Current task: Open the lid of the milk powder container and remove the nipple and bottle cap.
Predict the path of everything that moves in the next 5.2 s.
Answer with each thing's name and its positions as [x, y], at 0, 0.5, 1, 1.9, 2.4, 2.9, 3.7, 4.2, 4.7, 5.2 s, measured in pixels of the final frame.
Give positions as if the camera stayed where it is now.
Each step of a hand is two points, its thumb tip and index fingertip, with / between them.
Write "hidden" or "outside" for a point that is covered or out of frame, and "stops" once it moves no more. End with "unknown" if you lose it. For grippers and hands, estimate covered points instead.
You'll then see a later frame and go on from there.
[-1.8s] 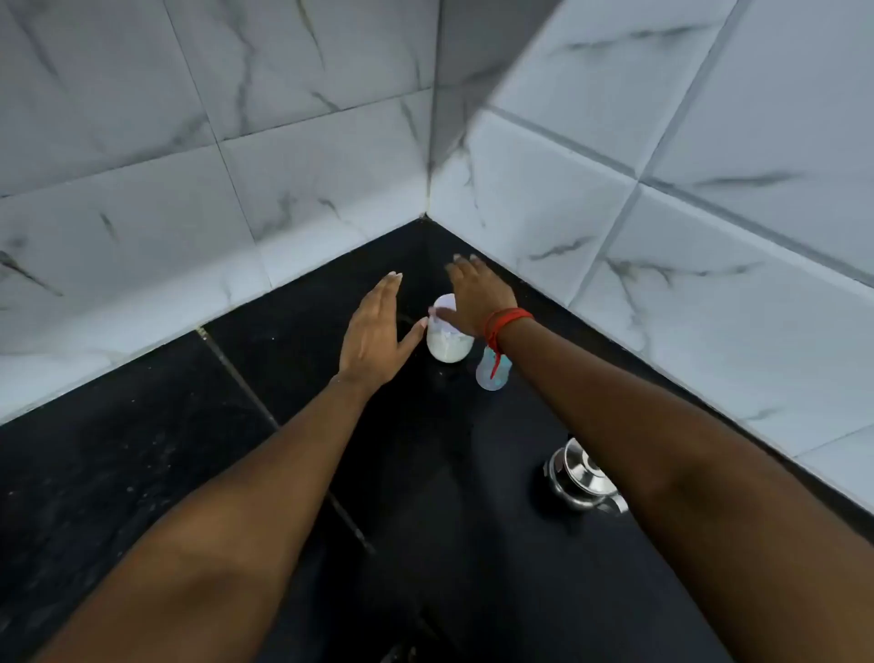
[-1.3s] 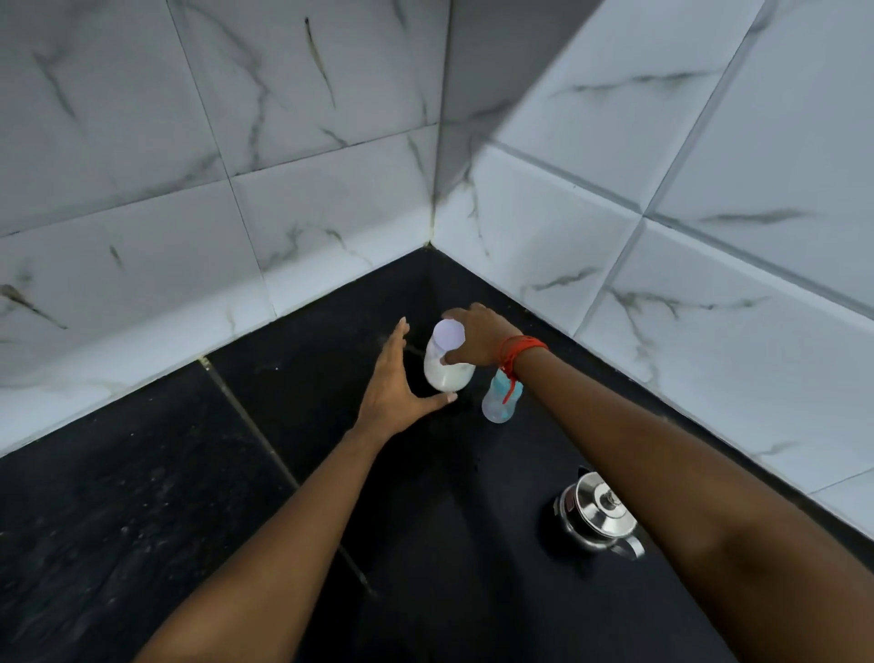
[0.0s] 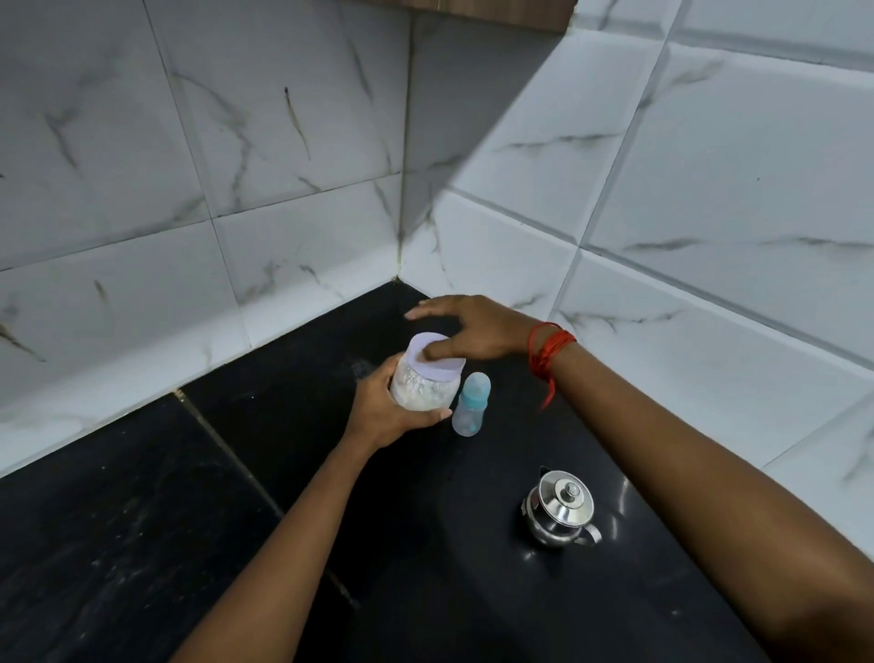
clear milk powder jar: [423, 387] [415, 394] [393, 408] [388, 419] stops
round lavender jar lid: [434, 355] [421, 359] [420, 327] [406, 380] stops
translucent baby bottle: [468, 416] [468, 416] [468, 416] [468, 416] [467, 417] [451, 451] [443, 457] [435, 455] [436, 442] [472, 456]
clear dome bottle cap: [477, 384] [477, 384] [477, 384] [472, 384] [469, 384] [466, 404] [503, 372] [469, 420] [473, 434] [473, 434]
bottle nipple with blue ring: [474, 398] [474, 398] [474, 398] [474, 398] [470, 408] [464, 421] [455, 426] [445, 426] [449, 414] [491, 410]
left hand: [444, 418]/[423, 365] [446, 420]/[412, 366] [430, 439]/[378, 399] [401, 460]/[358, 415] [400, 492]/[395, 476] [474, 487]/[434, 427] [454, 484]/[443, 450] [450, 479]/[431, 440] [457, 463]/[432, 433] [492, 487]/[460, 456]
right hand: [424, 355]/[410, 320] [408, 384]/[416, 339] [422, 350]/[413, 299] [402, 370]/[415, 344] [448, 400]/[469, 379] [441, 418]/[466, 400] [492, 372]/[497, 361] [463, 427]/[469, 419] [468, 382]/[469, 408] [467, 407]/[504, 431]

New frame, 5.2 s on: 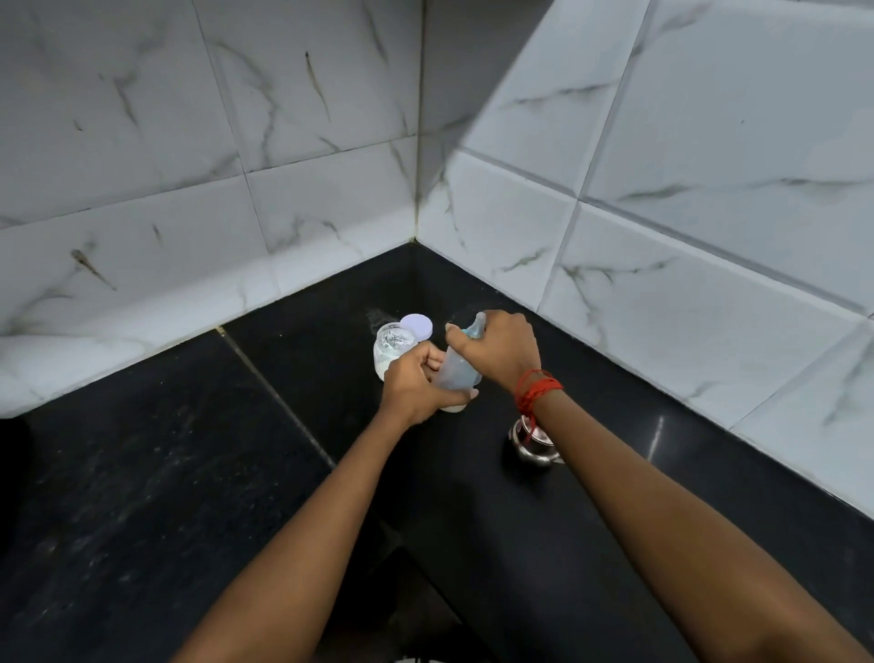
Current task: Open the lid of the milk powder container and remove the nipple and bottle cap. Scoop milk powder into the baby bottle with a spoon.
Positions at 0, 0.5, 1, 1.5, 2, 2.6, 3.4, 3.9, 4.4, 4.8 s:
translucent baby bottle: [456, 373] [468, 412] [461, 408] [444, 403] stops
bottle nipple with blue ring: [472, 331] [490, 390] [478, 378] [470, 338] [440, 358] [439, 360] stops
left hand: [472, 398]/[446, 373] [486, 440]/[460, 404] [481, 437]/[453, 402] [459, 430]/[438, 400] [447, 434]/[431, 396] [415, 373]/[366, 335] [416, 367]/[388, 316] [413, 372]/[389, 315] [407, 370]/[379, 317] [412, 372]/[388, 315]
right hand: [451, 326]/[481, 348] [456, 370]/[502, 382] [465, 385]/[485, 375] [471, 354]/[470, 330] [440, 365]/[442, 347] [436, 369]/[438, 345] [406, 334]/[400, 345] [405, 334]/[403, 340] [401, 325]/[399, 330] [407, 350]/[408, 353]

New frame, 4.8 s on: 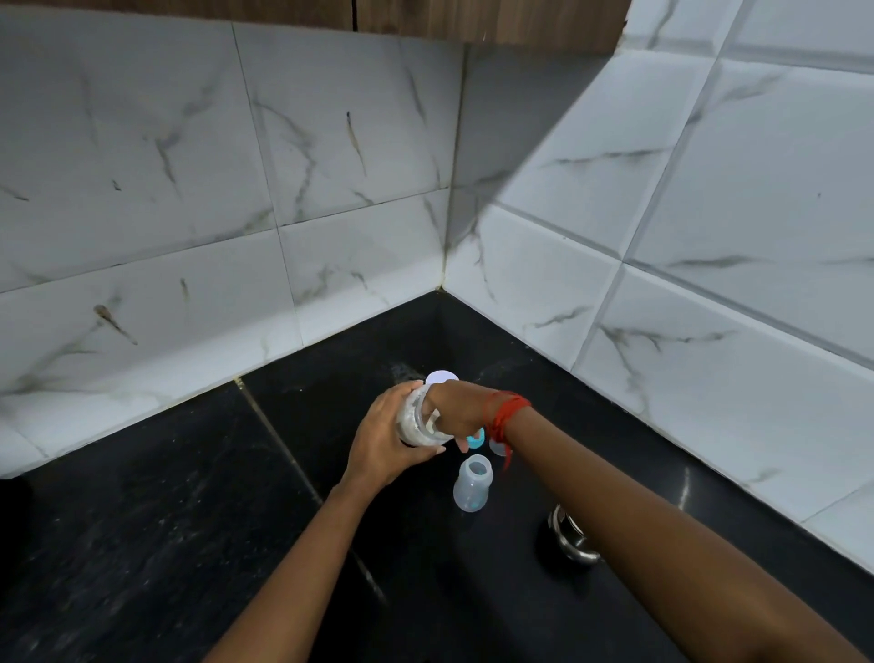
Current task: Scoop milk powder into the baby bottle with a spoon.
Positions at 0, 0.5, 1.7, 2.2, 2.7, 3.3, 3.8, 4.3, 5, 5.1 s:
clear milk powder jar: [415, 420] [415, 415] [416, 387] [413, 387] [419, 400] [422, 407] [415, 415] stops
pale green measuring scoop: hidden hidden [429, 375] [419, 385] [428, 395] [445, 385] [462, 381] [486, 400] [517, 437] [520, 439]
left hand: [445, 451]/[421, 386] [444, 445]/[415, 382] [440, 412]/[402, 356] [440, 411]/[399, 359] [439, 428]/[408, 369] [445, 434]/[408, 382] [439, 441]/[404, 401] [429, 449]/[380, 414] [482, 510]/[466, 473] [484, 505]/[465, 469]
right hand: [439, 423]/[440, 425] [431, 414]/[428, 414] [442, 377]/[442, 365] [465, 412]/[452, 408] [451, 384]/[434, 385] [478, 380]/[471, 374] [493, 384]/[486, 377] [518, 402]/[511, 395] [549, 435]/[544, 428] [551, 436]/[545, 429]

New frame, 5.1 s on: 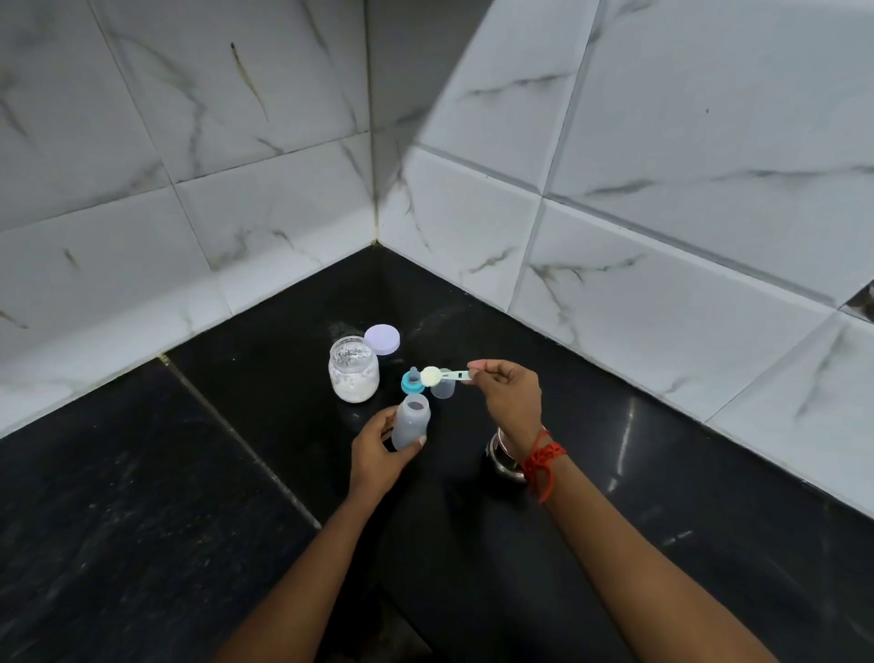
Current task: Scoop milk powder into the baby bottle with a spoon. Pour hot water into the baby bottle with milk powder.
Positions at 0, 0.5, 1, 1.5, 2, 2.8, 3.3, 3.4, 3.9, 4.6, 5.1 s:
translucent baby bottle: [410, 422] [422, 393] [422, 388] [423, 388] [417, 397] [403, 398] [402, 400] [403, 400] stops
pale green measuring scoop: [445, 376] [448, 370] [445, 361] [440, 370] [429, 379] [408, 342] [342, 352] [342, 352] hidden hidden hidden
left hand: [423, 444]/[403, 414] [435, 412]/[413, 381] [436, 406]/[416, 375] [435, 405]/[415, 374] [431, 414]/[414, 382] [416, 424]/[400, 396] stops
right hand: [476, 371]/[471, 365] [475, 366]/[467, 360] [481, 362]/[467, 357] [475, 363]/[457, 363] [470, 382]/[448, 373] [436, 344]/[433, 337] [368, 328]/[363, 331] [383, 323]/[375, 323] [455, 362]/[443, 356] [478, 366]/[485, 350] [525, 451]/[554, 477]

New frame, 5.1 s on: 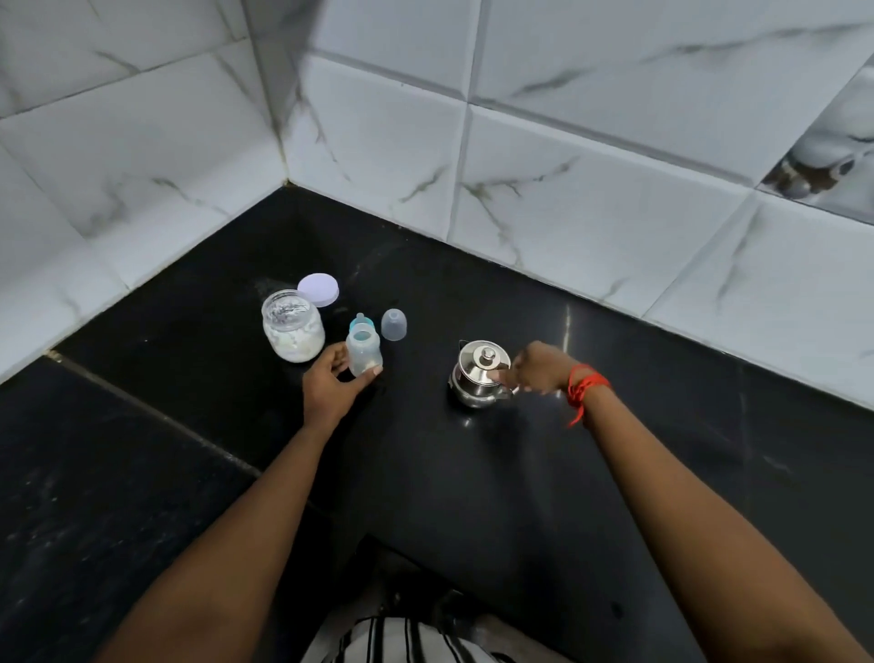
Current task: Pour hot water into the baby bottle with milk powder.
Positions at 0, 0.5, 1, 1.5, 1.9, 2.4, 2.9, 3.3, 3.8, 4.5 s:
translucent baby bottle: [363, 350] [364, 349] [413, 334] [443, 339] [441, 324] [441, 322] [446, 322] [447, 314] stops
small stainless steel kettle: [481, 375] [483, 372] [528, 275] [548, 213] [532, 228] [530, 225] [539, 230] [537, 233] [541, 238] [544, 240]
left hand: [378, 375]/[355, 352] [384, 368]/[362, 343] [430, 354]/[410, 326] [461, 357]/[443, 333] [459, 341]/[441, 318] [459, 339]/[439, 315] [464, 339]/[443, 315] [465, 332]/[443, 306] [465, 333]/[443, 307] [471, 334]/[451, 305]
right hand: [489, 375]/[520, 394] [502, 367]/[513, 385] [559, 243]/[570, 264] [559, 153]/[570, 172] [537, 177]/[549, 193] [527, 178]/[541, 190] [532, 183]/[548, 196] [536, 184]/[550, 197] [536, 193]/[552, 207] [538, 195]/[554, 208]

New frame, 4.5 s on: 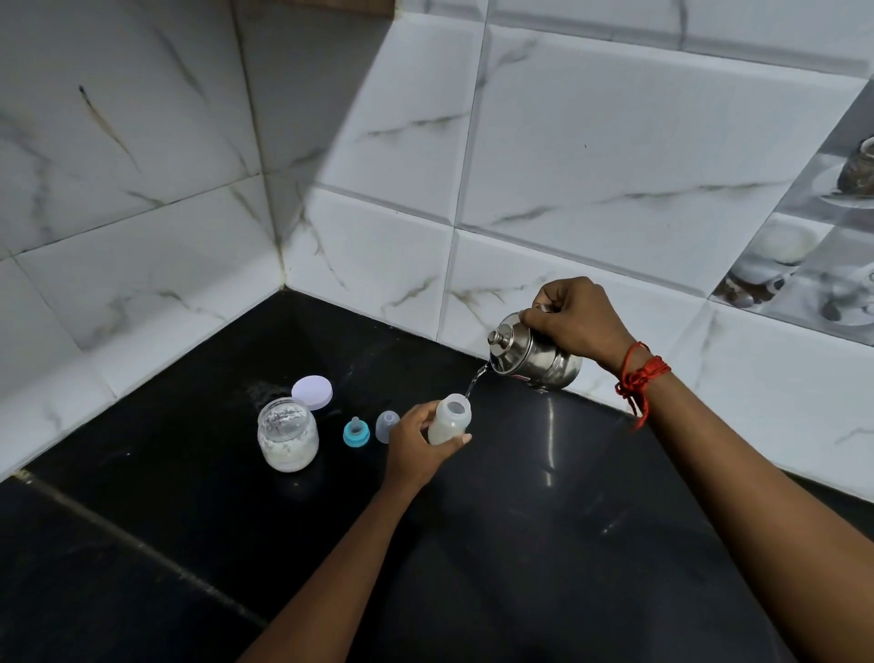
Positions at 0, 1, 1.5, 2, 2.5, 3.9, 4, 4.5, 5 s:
translucent baby bottle: [449, 420] [450, 411] [459, 424] [465, 434] [479, 441] [518, 456] [519, 457] [524, 464] [523, 463]
small stainless steel kettle: [534, 353] [531, 357] [536, 358] [563, 346] [598, 343] [657, 367] stops
left hand: [468, 438]/[446, 409] [468, 430]/[446, 402] [478, 444]/[460, 415] [484, 455]/[465, 423] [497, 462]/[478, 431] [539, 479]/[518, 445] [540, 480]/[518, 445] [545, 485]/[524, 452] [544, 486]/[521, 451]
right hand: [526, 316]/[541, 326] [524, 322]/[538, 331] [527, 323]/[544, 332] [551, 307]/[570, 317] [583, 298]/[600, 306] [629, 317]/[653, 324] stops

